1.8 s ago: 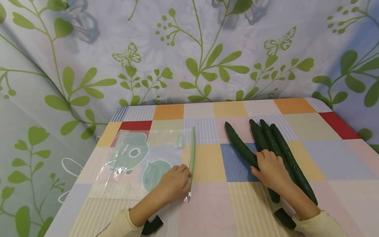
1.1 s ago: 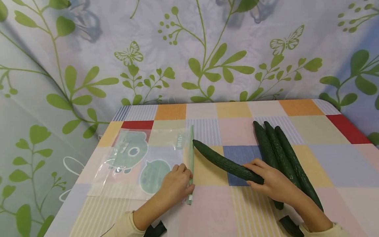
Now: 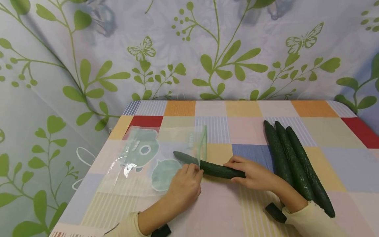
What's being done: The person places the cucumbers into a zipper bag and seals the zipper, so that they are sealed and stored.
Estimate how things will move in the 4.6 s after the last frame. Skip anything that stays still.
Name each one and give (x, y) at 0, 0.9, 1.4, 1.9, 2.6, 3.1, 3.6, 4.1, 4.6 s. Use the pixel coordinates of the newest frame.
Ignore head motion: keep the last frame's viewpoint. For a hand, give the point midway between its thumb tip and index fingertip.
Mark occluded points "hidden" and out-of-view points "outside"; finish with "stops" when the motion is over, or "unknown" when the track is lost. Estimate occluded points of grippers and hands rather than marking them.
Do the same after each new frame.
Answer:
clear zipper bag with green seal: (156, 160) (159, 161) (156, 160) (152, 158) (161, 150) (161, 153) (158, 155) (155, 157) (160, 152)
dark green cucumber: (209, 169) (192, 163) (197, 163) (192, 153) (182, 150) (180, 158) (174, 165) (169, 162) (163, 171)
left hand: (201, 177) (196, 185) (199, 178) (195, 166) (199, 166) (201, 167) (203, 174) stops
right hand: (229, 174) (218, 168) (231, 172) (228, 168) (217, 165) (210, 163) (205, 174) (201, 174) (198, 175)

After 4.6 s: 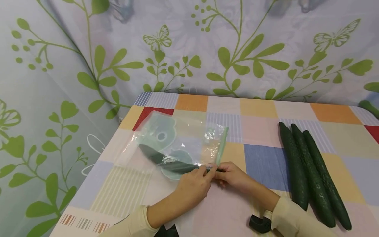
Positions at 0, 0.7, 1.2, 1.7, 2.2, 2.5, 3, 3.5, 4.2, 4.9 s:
dark green cucumber: (176, 167) (172, 167) (166, 165) stops
dark green cucumber: (295, 165) (295, 165) (295, 165) (295, 165) (295, 165) (295, 165) (295, 165) (297, 167) (288, 158) (279, 156)
left hand: (215, 173) (213, 183) (211, 180) (212, 181) (215, 179) (215, 181) (215, 181) (215, 181) (215, 180) (216, 178)
right hand: (211, 174) (217, 180) (215, 176) (217, 178) (257, 179) (278, 178) (307, 178) (300, 180) (298, 171) (301, 170)

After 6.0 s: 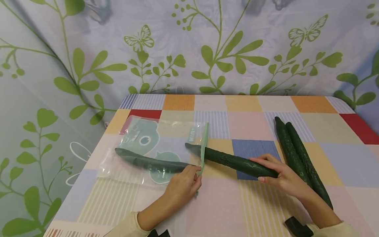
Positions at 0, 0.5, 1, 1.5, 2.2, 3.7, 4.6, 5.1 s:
dark green cucumber: (232, 161) (200, 156) (180, 152) (181, 154) (179, 154) (163, 153) (159, 154) (157, 153)
right hand: (258, 169) (227, 160) (207, 155) (208, 159) (215, 163) (206, 159) (207, 157) (224, 162)

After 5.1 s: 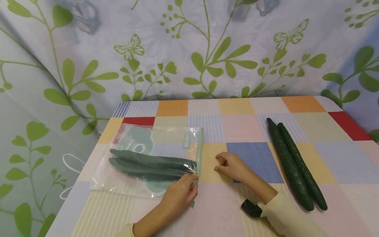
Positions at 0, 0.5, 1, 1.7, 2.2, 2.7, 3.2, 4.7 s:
dark green cucumber: (289, 165) (289, 165) (289, 165) (290, 166) (291, 157) (271, 159) (249, 171) (167, 150)
left hand: (199, 183) (199, 184) (200, 184) (199, 183) (198, 182) (198, 179) (197, 179) (195, 177)
right hand: (218, 164) (242, 172) (285, 177) (302, 190) (317, 179) (301, 178) (286, 185) (200, 151)

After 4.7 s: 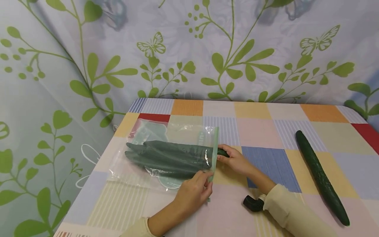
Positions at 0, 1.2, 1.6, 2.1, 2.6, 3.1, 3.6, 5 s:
dark green cucumber: (185, 151) (188, 152) (181, 151) (174, 150) stops
dark green cucumber: (321, 177) (321, 177) (321, 177) (321, 177) (321, 177) (321, 177) (321, 177) (327, 168)
right hand: (218, 154) (234, 161) (227, 158) (218, 156) (225, 159) (244, 168) (268, 174) (339, 188)

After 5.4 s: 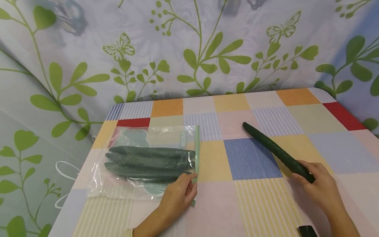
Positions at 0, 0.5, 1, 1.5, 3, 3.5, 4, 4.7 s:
dark green cucumber: (278, 152) (249, 157) (232, 161) (231, 159) (183, 144) (188, 146) (185, 145) (166, 144)
right hand: (299, 168) (274, 170) (257, 170) (255, 167) (206, 148) (221, 151) (224, 150) (205, 148)

